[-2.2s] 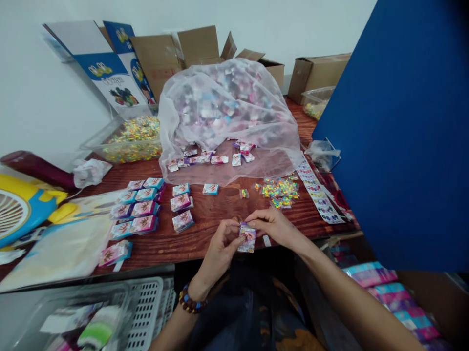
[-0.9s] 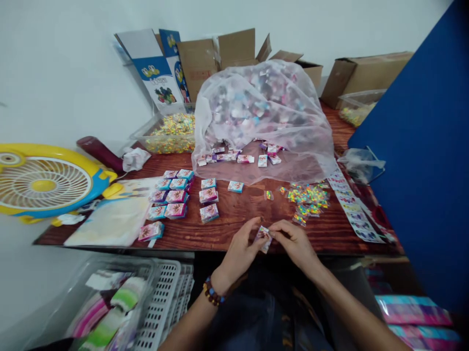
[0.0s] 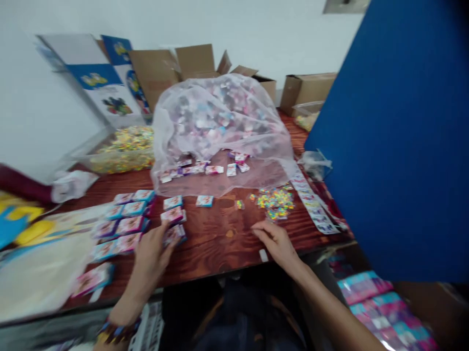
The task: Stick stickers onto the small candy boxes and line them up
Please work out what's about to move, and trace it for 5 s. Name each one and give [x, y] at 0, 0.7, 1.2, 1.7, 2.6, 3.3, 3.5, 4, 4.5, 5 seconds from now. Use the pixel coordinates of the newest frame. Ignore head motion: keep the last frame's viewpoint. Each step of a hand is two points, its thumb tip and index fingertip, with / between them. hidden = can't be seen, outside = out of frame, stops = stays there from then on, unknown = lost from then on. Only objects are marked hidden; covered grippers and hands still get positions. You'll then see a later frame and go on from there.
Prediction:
sticker sheet: hidden [312, 197] [318, 197] [252, 241] [245, 253] [243, 244] [242, 246] [224, 235] [233, 241] [232, 225]
small packet of colorful candy: [240, 205] [240, 205] [240, 205] [240, 205] [240, 205] [240, 205] [240, 205] [243, 202] [234, 238] [231, 224]
left hand: [177, 236]/[171, 222] [232, 247]/[236, 232] [247, 238]/[248, 225] [247, 225]/[255, 235] [244, 240]/[249, 238] [237, 243]/[240, 237] [237, 241]/[239, 235] [222, 235]/[220, 235] [233, 233]/[236, 235] [230, 221]/[232, 221]
right hand: [259, 230]/[254, 231] [306, 190]/[301, 189] [333, 178]/[328, 182] [275, 211]/[269, 208] [248, 236]/[246, 238] [245, 241]/[245, 236] [244, 242]/[246, 246] [244, 204]/[245, 206] [242, 239]/[240, 244] [236, 224]/[236, 228]

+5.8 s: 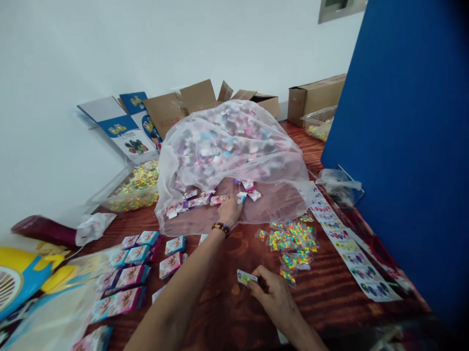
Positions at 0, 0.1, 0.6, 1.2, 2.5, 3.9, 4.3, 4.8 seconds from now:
sticker sheet: [247, 279] [248, 276] [244, 263] [245, 277] hidden hidden hidden hidden
small packet of colorful candy: [245, 279] [248, 276] [239, 269] hidden hidden hidden hidden hidden
blue candy box: [241, 198] [239, 200] [228, 275] [234, 287] [237, 286] [249, 317] [252, 324] [248, 322]
left hand: [241, 203]/[237, 194] [236, 211]/[234, 199] [228, 287]/[228, 265] [229, 299]/[234, 276] [241, 299]/[240, 275] [247, 320]/[245, 297] [248, 328]/[243, 305] [246, 325]/[240, 293]
right hand: [252, 281]/[252, 287] [253, 278]/[252, 284] [248, 262]/[247, 265] [244, 281]/[242, 284] [246, 287]/[238, 277] [249, 286]/[252, 298] [252, 294]/[248, 298] [251, 299]/[240, 303]

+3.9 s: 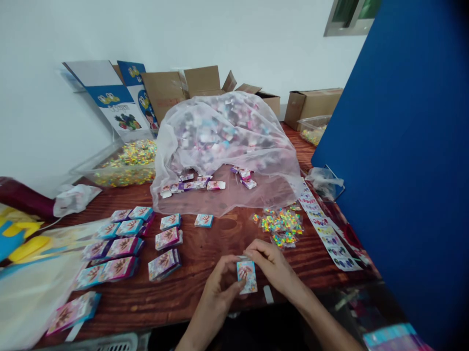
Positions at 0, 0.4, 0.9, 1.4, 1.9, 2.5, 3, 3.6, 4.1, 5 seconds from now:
purple candy box: [163, 262] [163, 262] [163, 262] [163, 262] [163, 262] [163, 262] [163, 262] [163, 262] [163, 262] [122, 302]
blue candy box: [247, 276] [248, 282] [246, 281] [244, 276] [245, 283] [243, 282] [208, 231] [223, 263] [214, 268] [214, 268]
stack of purple candy boxes: [166, 268] [166, 268] [166, 268] [166, 268] [166, 268] [166, 268] [166, 268] [166, 268] [166, 268] [129, 307]
left hand: [244, 279]/[241, 263] [244, 286]/[239, 269] [242, 284]/[237, 261] [243, 279]/[240, 256] [243, 287]/[245, 269] [240, 279]/[243, 260] [207, 241]/[209, 227] [216, 269]/[224, 250] [156, 300]/[139, 284] [117, 323]/[111, 302]
right hand: [247, 253]/[248, 264] [248, 261]/[244, 264] [247, 264]/[238, 267] [246, 265]/[240, 266] [247, 271]/[244, 277] [248, 269]/[247, 271] [248, 265]/[244, 266] [244, 255]/[240, 257] [210, 260]/[205, 246] [153, 299]/[144, 292]

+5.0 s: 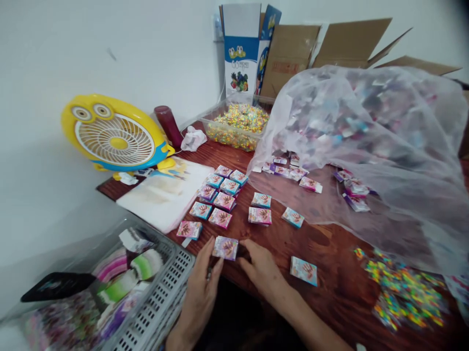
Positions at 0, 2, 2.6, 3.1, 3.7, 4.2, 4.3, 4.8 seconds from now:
purple candy box: [226, 247] [216, 236] stops
blue candy box: [293, 217] [308, 235] [304, 254] stops
pink candy box: [259, 215] [259, 215] [261, 216] [200, 229] [187, 231] [187, 230] stops
purple candy box: hidden hidden hidden [259, 213] [258, 212] [199, 206] stops
stack of purple candy boxes: [226, 252] [217, 240] stops
left hand: [221, 261]/[216, 240] [212, 280]/[214, 271] [271, 223]/[266, 200] [207, 239]/[189, 220] [192, 235]/[176, 216] [195, 240]/[174, 222] [196, 239]/[177, 222] [208, 256]/[198, 236]
right hand: [242, 259]/[235, 247] [313, 246]/[314, 233] [305, 254]/[300, 242] [269, 221]/[266, 213] [263, 220]/[262, 210] [202, 210]/[206, 203] [201, 210]/[205, 204] [264, 202]/[262, 196]

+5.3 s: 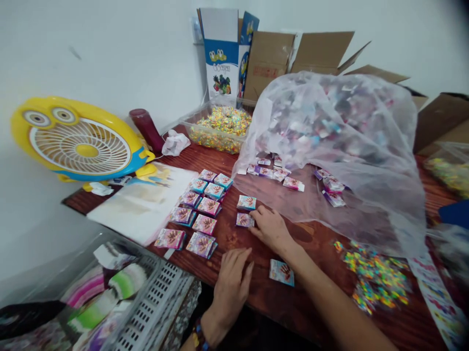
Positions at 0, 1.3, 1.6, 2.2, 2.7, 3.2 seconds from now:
blue candy box: [282, 272] [282, 272] [282, 272] [282, 272] [279, 272] [235, 218]
blue candy box: [287, 257] [287, 257] [297, 254] [288, 270] [282, 265] [237, 212]
purple candy box: [245, 220] [244, 191] stops
left hand: [249, 265]/[253, 251] [247, 265]/[253, 254] [250, 266]/[255, 255] [247, 271]/[249, 255] [235, 262]/[227, 240] [233, 254]/[229, 233]
right hand: [251, 228]/[251, 219] [251, 207]/[248, 200] [298, 243]/[292, 234] [303, 286]/[291, 265] [289, 277]/[281, 254] [241, 223]/[243, 212]

